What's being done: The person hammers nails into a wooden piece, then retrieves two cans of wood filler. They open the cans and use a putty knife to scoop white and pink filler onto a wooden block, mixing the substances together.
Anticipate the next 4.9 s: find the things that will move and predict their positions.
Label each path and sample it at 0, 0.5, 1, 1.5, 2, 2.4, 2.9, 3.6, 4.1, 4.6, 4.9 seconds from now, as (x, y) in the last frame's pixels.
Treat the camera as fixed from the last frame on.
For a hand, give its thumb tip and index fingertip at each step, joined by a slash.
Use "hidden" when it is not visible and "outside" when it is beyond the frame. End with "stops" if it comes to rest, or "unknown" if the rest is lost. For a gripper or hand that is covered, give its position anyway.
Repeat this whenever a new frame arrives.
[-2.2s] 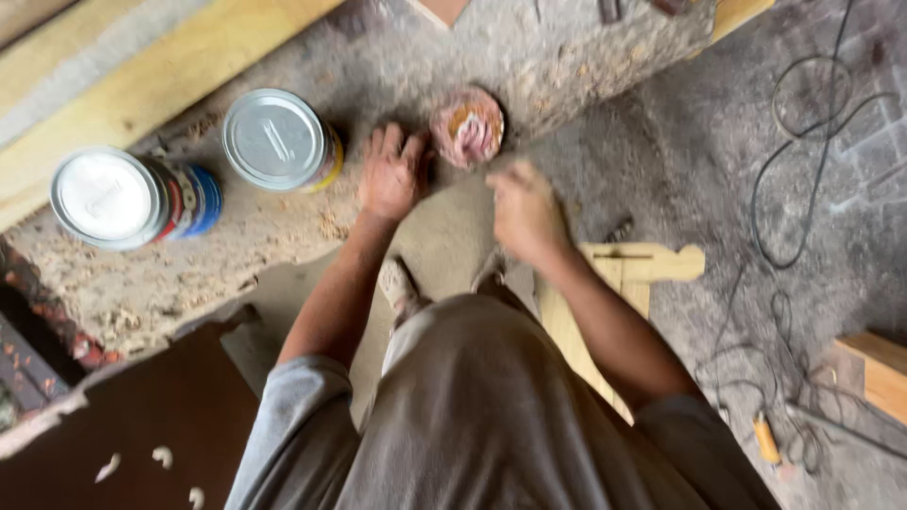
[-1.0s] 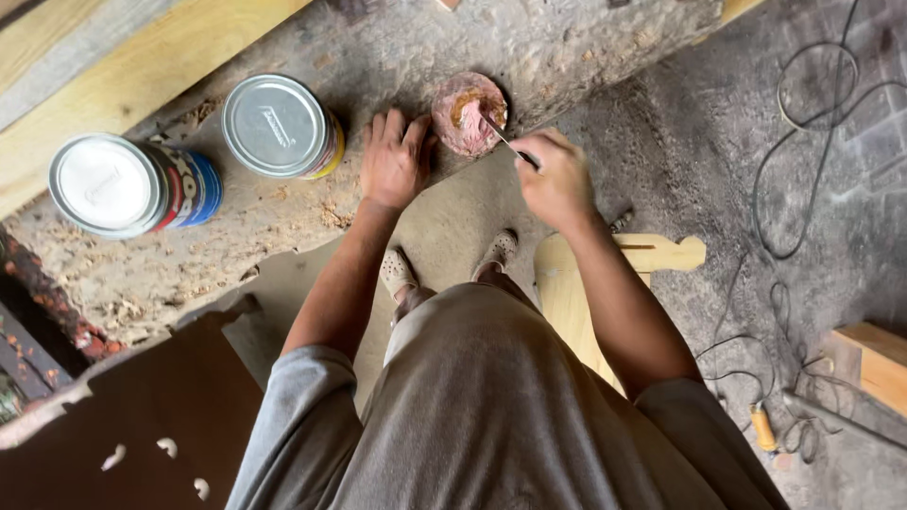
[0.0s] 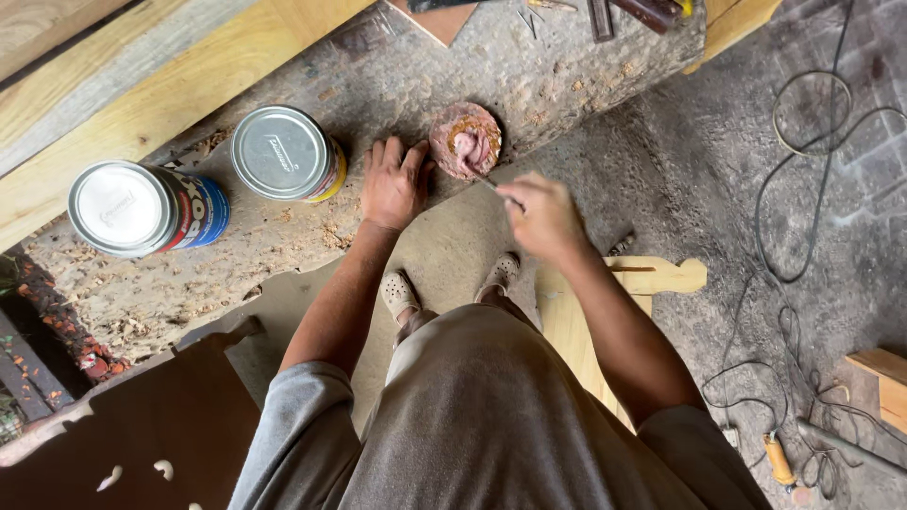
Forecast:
putty knife with a dark handle: (492, 186) (485, 183) (501, 178) (511, 167) (536, 154) (520, 174) (530, 153) (495, 169) (495, 175) (507, 155) (500, 155)
right hand: (509, 197)/(501, 181) (506, 203)/(498, 197) (513, 189)/(506, 174) (522, 190)/(514, 174) (563, 180)/(541, 161) (543, 181)/(535, 168) (545, 164)/(535, 150) (516, 179)/(508, 165) (517, 189)/(507, 172) (523, 168)/(516, 151) (520, 170)/(506, 150)

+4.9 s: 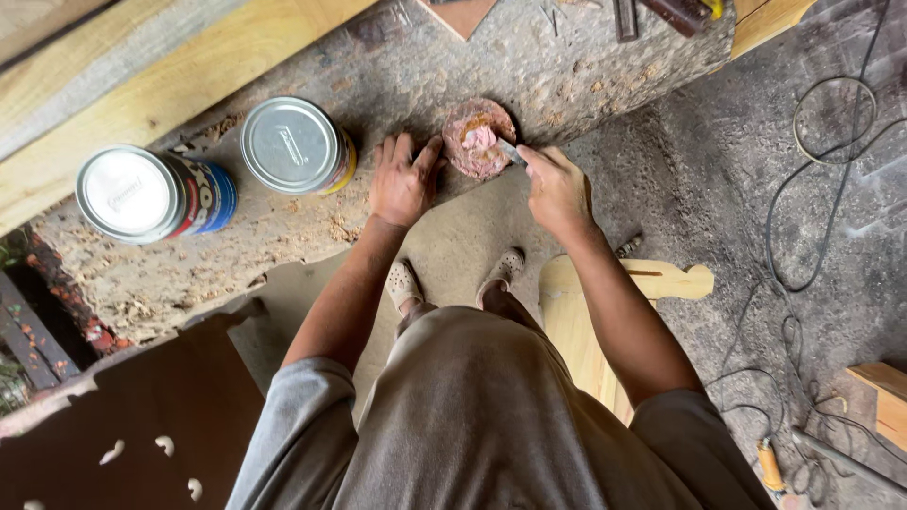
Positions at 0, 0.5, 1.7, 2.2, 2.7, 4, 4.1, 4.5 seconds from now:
putty knife with a dark handle: (513, 153) (530, 150) (552, 260) (544, 208) (524, 207) (550, 196) (560, 188) (530, 180)
left hand: (441, 161)/(439, 137) (439, 163)/(438, 139) (459, 160)/(466, 135) (457, 153)/(460, 132) (453, 162)/(460, 140) (458, 152)/(462, 132) (454, 155)/(460, 134) (451, 157)/(457, 139)
right hand: (533, 169)/(520, 147) (547, 165)/(537, 141) (554, 280)/(560, 261) (552, 223)/(551, 198) (529, 224)/(535, 194) (559, 207)/(559, 187) (568, 203)/(569, 181) (542, 197)/(536, 177)

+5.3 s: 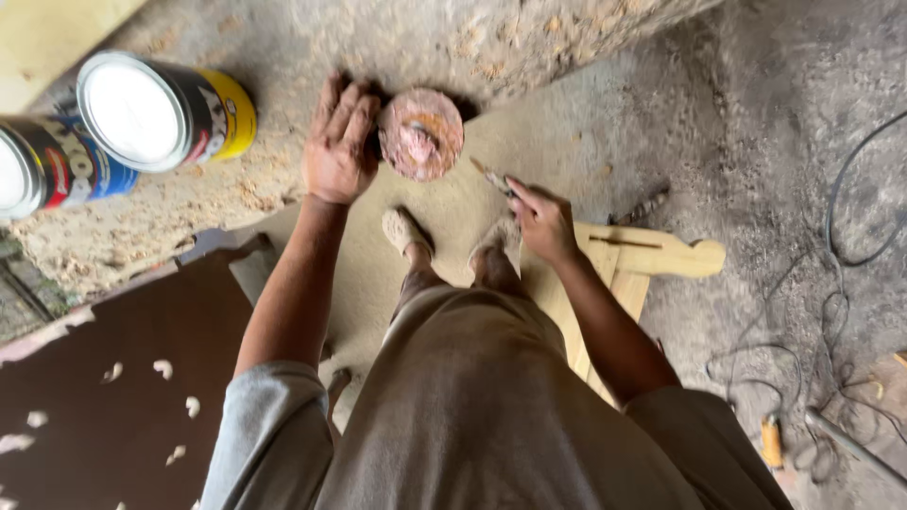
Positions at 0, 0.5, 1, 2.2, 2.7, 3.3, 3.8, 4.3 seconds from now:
putty knife with a dark handle: (497, 181) (483, 174) (471, 148) (506, 170) (485, 153) (498, 164) (499, 157) (483, 200)
right hand: (516, 204)/(509, 183) (500, 195)/(491, 170) (491, 155)/(492, 142) (514, 186)/(512, 170) (499, 173)/(492, 151) (519, 181)/(512, 162) (520, 168)/(513, 148) (498, 215)/(496, 194)

